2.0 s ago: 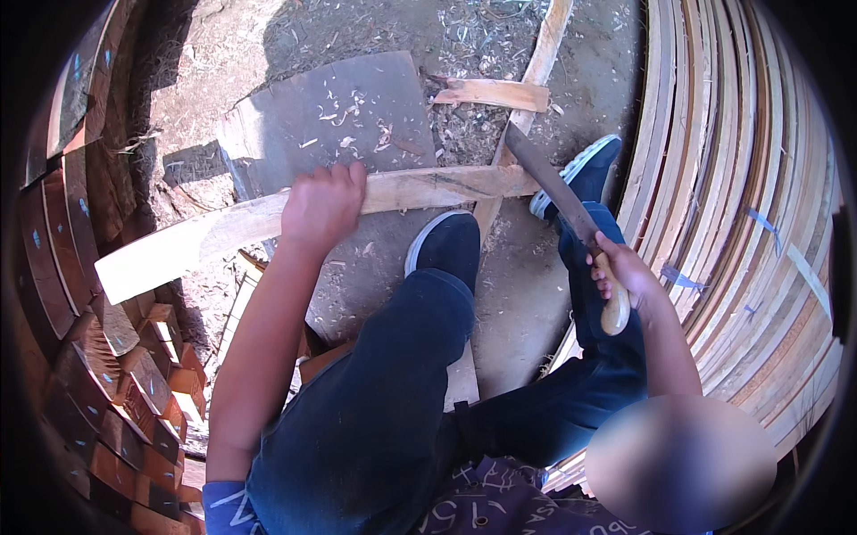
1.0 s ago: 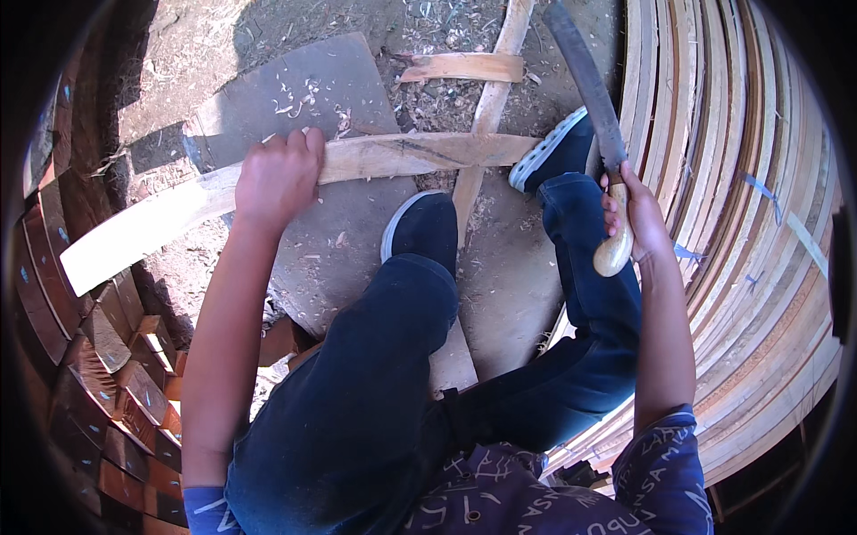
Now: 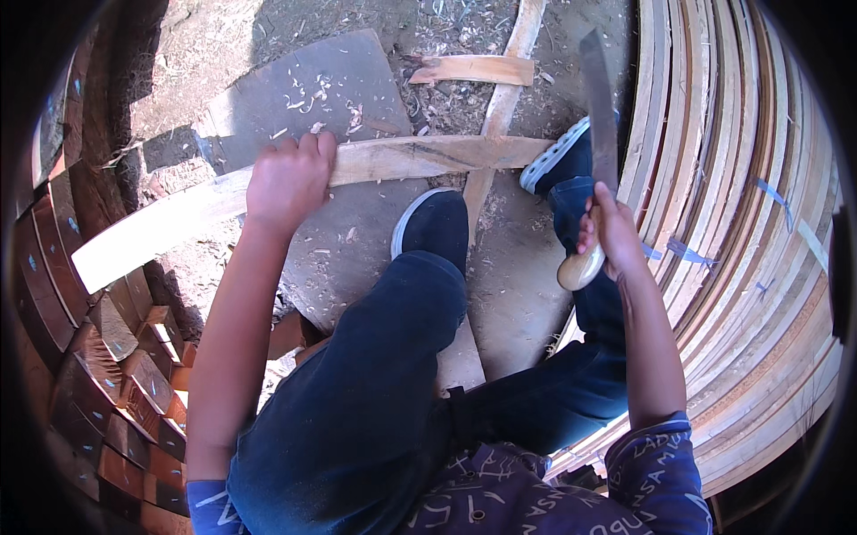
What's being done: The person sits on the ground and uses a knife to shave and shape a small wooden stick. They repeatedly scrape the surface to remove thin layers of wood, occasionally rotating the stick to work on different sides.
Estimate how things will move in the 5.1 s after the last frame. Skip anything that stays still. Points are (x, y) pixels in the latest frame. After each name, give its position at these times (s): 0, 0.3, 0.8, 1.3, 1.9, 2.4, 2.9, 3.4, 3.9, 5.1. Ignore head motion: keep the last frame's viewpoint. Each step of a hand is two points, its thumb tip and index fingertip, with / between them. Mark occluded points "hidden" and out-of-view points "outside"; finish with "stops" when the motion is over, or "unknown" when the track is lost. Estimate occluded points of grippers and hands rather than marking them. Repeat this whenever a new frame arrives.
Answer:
machete with wooden handle: (604, 154) (589, 170) (548, 206) (547, 177) (540, 144) (512, 153) (515, 171) (510, 192) (526, 200) (451, 142)
right hand: (598, 182)/(588, 206) (611, 203)/(606, 236) (564, 242)/(578, 252) (565, 222)/(577, 236) (549, 222)/(563, 230) (536, 239)/(551, 246) (530, 240)/(543, 243) (525, 255)/(538, 254) (537, 254)/(547, 259) (500, 236)/(513, 233)

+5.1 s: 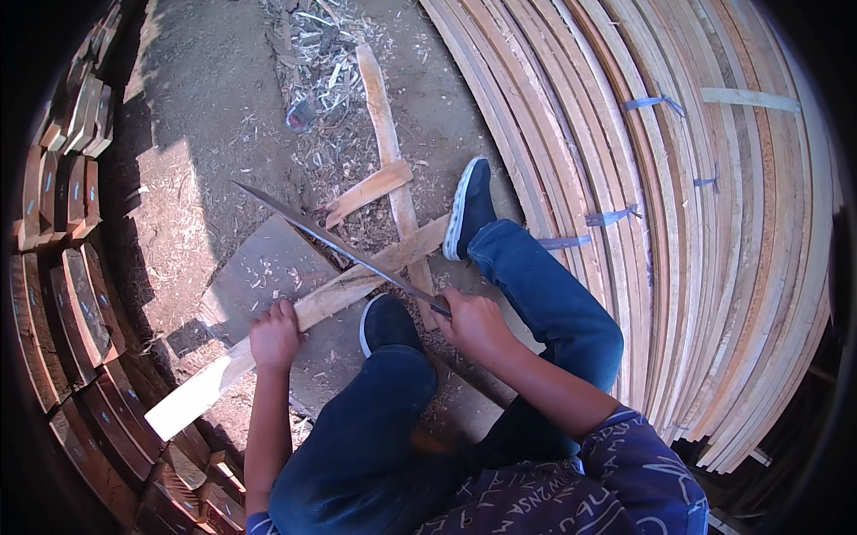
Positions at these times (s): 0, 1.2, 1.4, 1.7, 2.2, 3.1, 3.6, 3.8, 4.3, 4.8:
machete with wooden handle: (370, 265) (428, 258) (397, 210) (429, 260) (459, 282) (452, 259) (462, 268) (470, 220) (401, 244) (478, 219)
right hand: (435, 312)/(447, 304) (471, 301)/(484, 301) (450, 284)/(463, 286) (465, 302)/(479, 300) (471, 319)/(484, 329) (468, 281)/(472, 301) (474, 294)/(480, 312) (494, 243)/(493, 268) (441, 289)/(451, 290) (499, 248)/(491, 276)

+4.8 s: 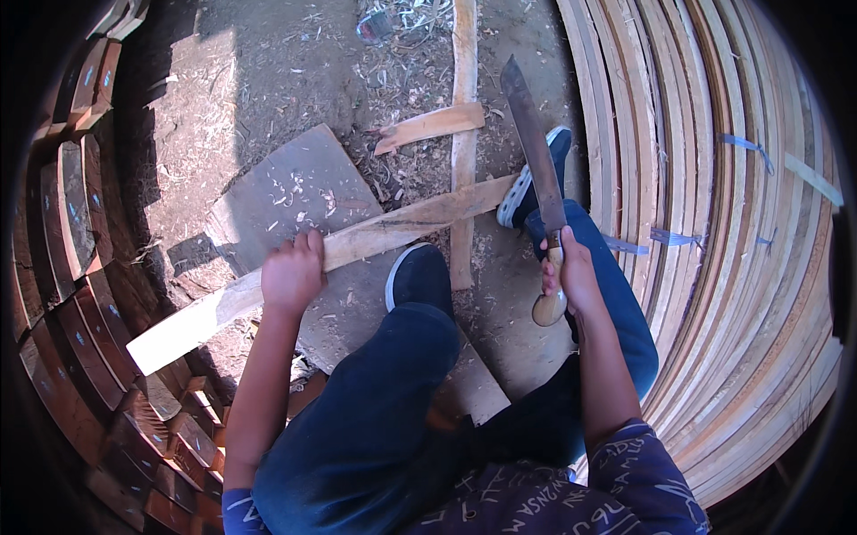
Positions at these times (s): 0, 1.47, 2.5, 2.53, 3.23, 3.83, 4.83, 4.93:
machete with wooden handle: (546, 187) (527, 235) (542, 196) (555, 178) (534, 224) (567, 184) (535, 215) (569, 165)
right hand: (561, 226)/(542, 252) (559, 237)/(554, 268) (571, 220)/(563, 248) (577, 213)/(567, 239) (553, 243)/(547, 268) (568, 225)/(555, 248) (553, 239)/(548, 266) (568, 214)/(558, 240)

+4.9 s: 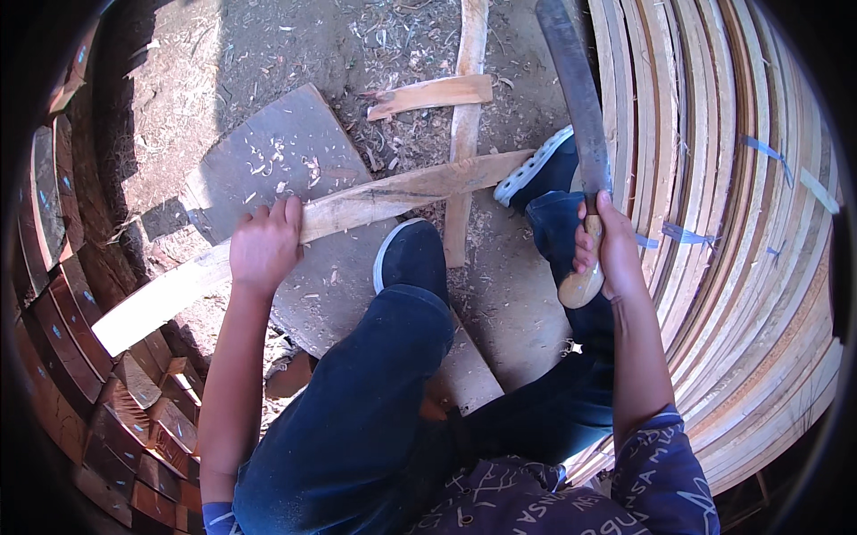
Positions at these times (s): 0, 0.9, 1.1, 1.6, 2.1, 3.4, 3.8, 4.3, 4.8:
machete with wooden handle: (591, 147) (509, 223) (554, 152) (481, 181) (505, 212) (504, 214) (479, 172) (504, 211) (511, 218)
left hand: (287, 233)/(288, 216) (293, 231)/(293, 213) (286, 228)/(287, 205) (293, 229)/(291, 213) (296, 228)/(294, 212) (297, 221)/(298, 210) (297, 220)/(297, 213) (300, 226)/(299, 209) (301, 219)/(300, 206)
right hand: (584, 202)/(571, 229) (527, 252)/(526, 276) (557, 223)/(552, 247) (511, 266)/(525, 265) (532, 259)/(547, 267) (527, 254)/(545, 257) (518, 248)/(535, 249) (532, 255)/(547, 263) (531, 270)/(546, 276)

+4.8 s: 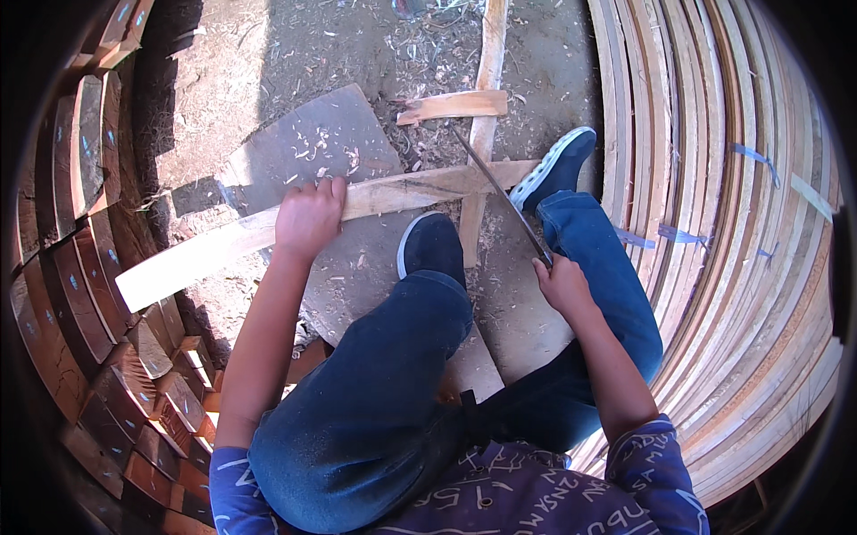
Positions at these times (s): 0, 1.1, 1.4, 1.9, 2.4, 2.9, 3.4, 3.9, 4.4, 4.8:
machete with wooden handle: (517, 214) (529, 239) (572, 315) (647, 367) (629, 324) (640, 307) (643, 318) (666, 333) (655, 321) (658, 335)
long pale wooden plank: (341, 203) (343, 201) (326, 229) (326, 229) (346, 222) (339, 188) (324, 187) (330, 208) (330, 177) (334, 179)
left hand: (326, 209)/(327, 196) (319, 217)/(319, 190) (257, 222)/(263, 140) (301, 382)/(265, 301) (325, 274)/(307, 210) (300, 216)/(292, 180) (290, 206)/(288, 198) (309, 222)/(315, 227) (293, 211)/(297, 172) (303, 208)/(317, 167)
right hand: (536, 259)/(549, 266) (538, 290)/(540, 303) (541, 361)/(540, 364) (595, 411)/(593, 400) (581, 393)/(586, 386) (591, 398)/(594, 390) (601, 399)/(604, 391) (618, 400)/(622, 390) stops

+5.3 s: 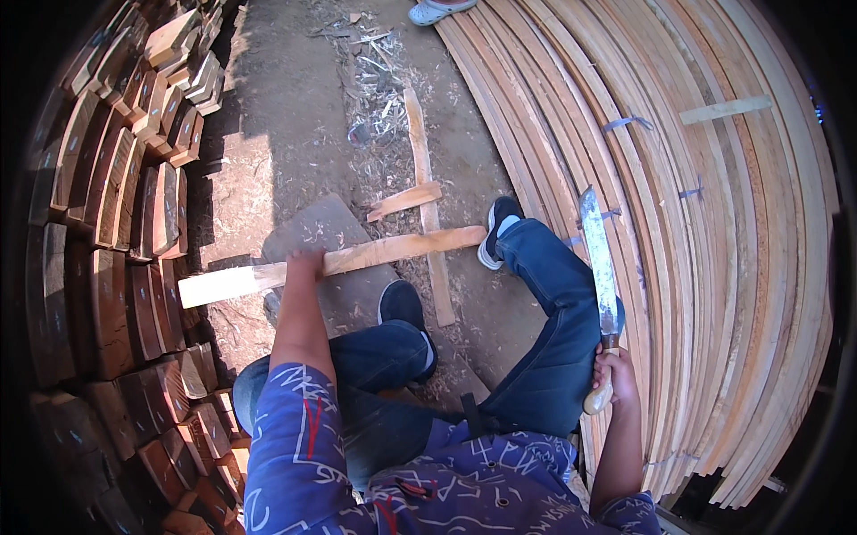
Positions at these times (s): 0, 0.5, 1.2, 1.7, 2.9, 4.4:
machete with wooden handle: (605, 294) (600, 298) (586, 287) (464, 250) (420, 220) (427, 227)
left hand: (318, 279)/(319, 256) (316, 271)/(319, 255) (302, 256)/(299, 240) (325, 276)/(306, 236) (333, 257)/(305, 261) (335, 254)/(308, 265)
right hand: (599, 358)/(599, 350) (599, 363)/(598, 358) (583, 352)/(583, 352) (475, 277)/(481, 280) (442, 265)/(452, 273) (448, 265)/(458, 276)

